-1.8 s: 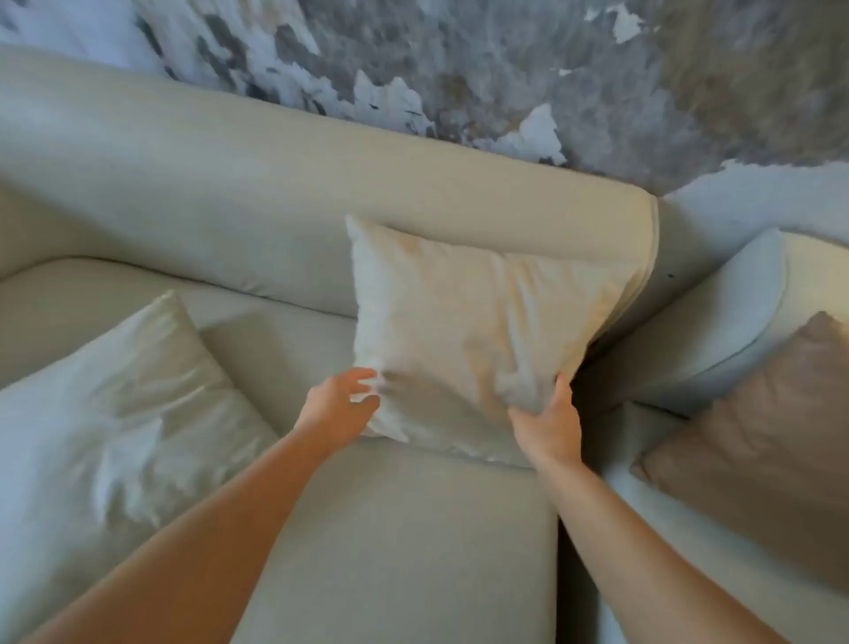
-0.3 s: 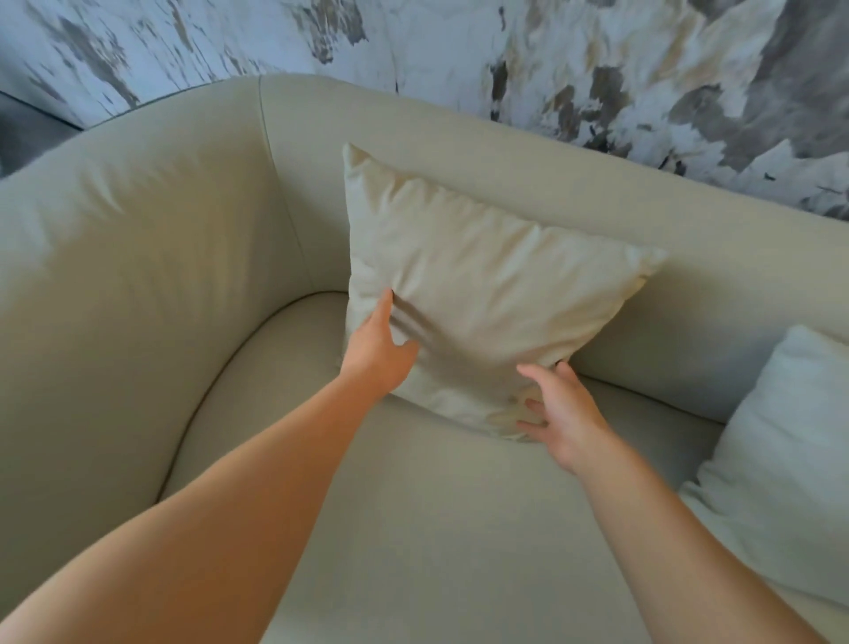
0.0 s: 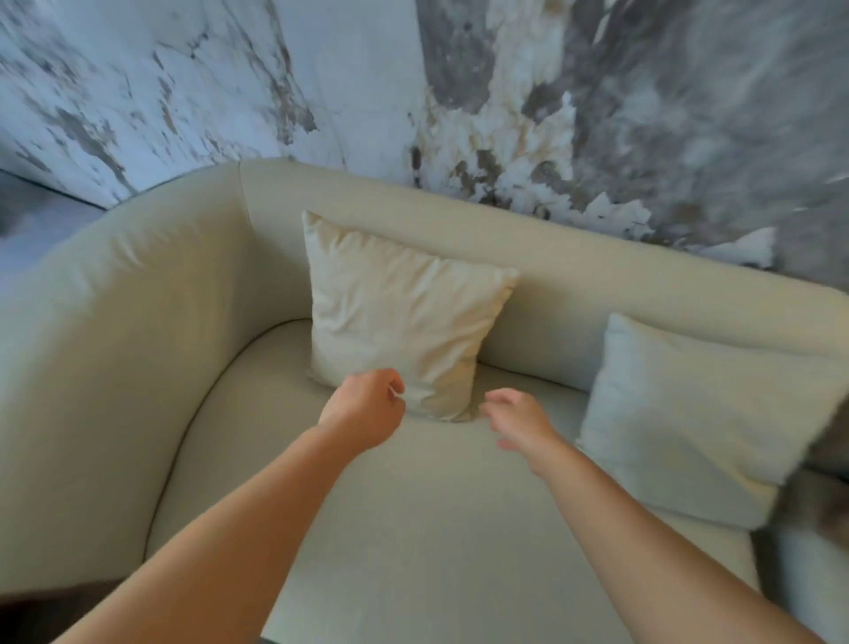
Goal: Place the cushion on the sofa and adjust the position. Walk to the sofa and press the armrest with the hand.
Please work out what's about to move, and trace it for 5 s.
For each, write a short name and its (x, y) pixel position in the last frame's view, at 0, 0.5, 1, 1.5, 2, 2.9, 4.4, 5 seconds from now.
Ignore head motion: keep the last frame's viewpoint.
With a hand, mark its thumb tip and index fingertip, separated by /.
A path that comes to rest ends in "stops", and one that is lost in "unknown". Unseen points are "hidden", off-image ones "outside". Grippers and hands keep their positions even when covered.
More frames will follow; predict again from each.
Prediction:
beige curved sofa section: (444, 471) (444, 471) (444, 471) (444, 471) (444, 471) (444, 471) (444, 471) (361, 419)
left hand: (393, 395)/(399, 388) outside outside unknown
right hand: (480, 402)/(476, 397) outside outside unknown

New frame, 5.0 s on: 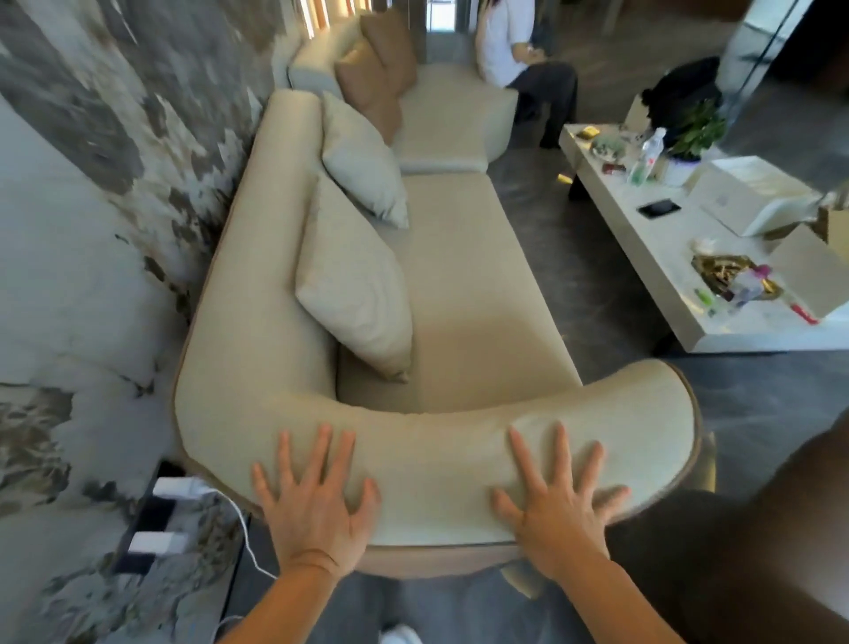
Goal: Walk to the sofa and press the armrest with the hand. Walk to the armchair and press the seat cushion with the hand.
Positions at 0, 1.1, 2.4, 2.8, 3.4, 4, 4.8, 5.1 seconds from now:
beige curved sofa section: (424, 325) (408, 296) hidden (392, 295) (466, 403) stops
brown tufted leather armchair: (783, 551) (783, 551) (783, 551) (783, 551) (783, 551) (783, 551) outside outside
left hand: (370, 482)/(351, 439) (331, 399)/(320, 371) unknown
right hand: (491, 479)/(518, 425) (441, 398)/(464, 359) unknown

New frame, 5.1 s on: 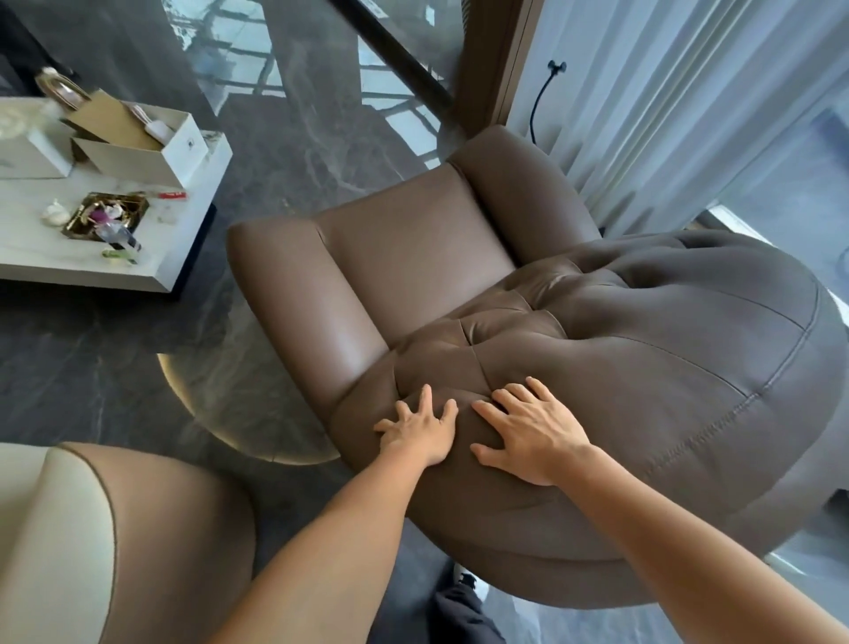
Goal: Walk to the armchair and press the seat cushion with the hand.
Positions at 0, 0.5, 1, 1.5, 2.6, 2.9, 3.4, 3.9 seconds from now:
brown tufted leather armchair: (531, 345) (578, 316) (613, 291) (643, 272) (655, 234) (647, 236) (644, 238) (651, 244)
left hand: (448, 400)/(420, 387) (505, 382)/(472, 376) (569, 366)/(527, 367) (627, 352)/(587, 352) (677, 299)/(636, 311) (663, 309)/(627, 323) (649, 317)/(613, 331) (672, 320)/(635, 327)
right hand: (470, 444)/(474, 402) (548, 416)/(532, 379) (627, 392)/(599, 363) (693, 368)/(656, 345) (733, 300)/(690, 278) (735, 304)/(698, 278) (716, 315)/(682, 283) (716, 315)/(689, 278)

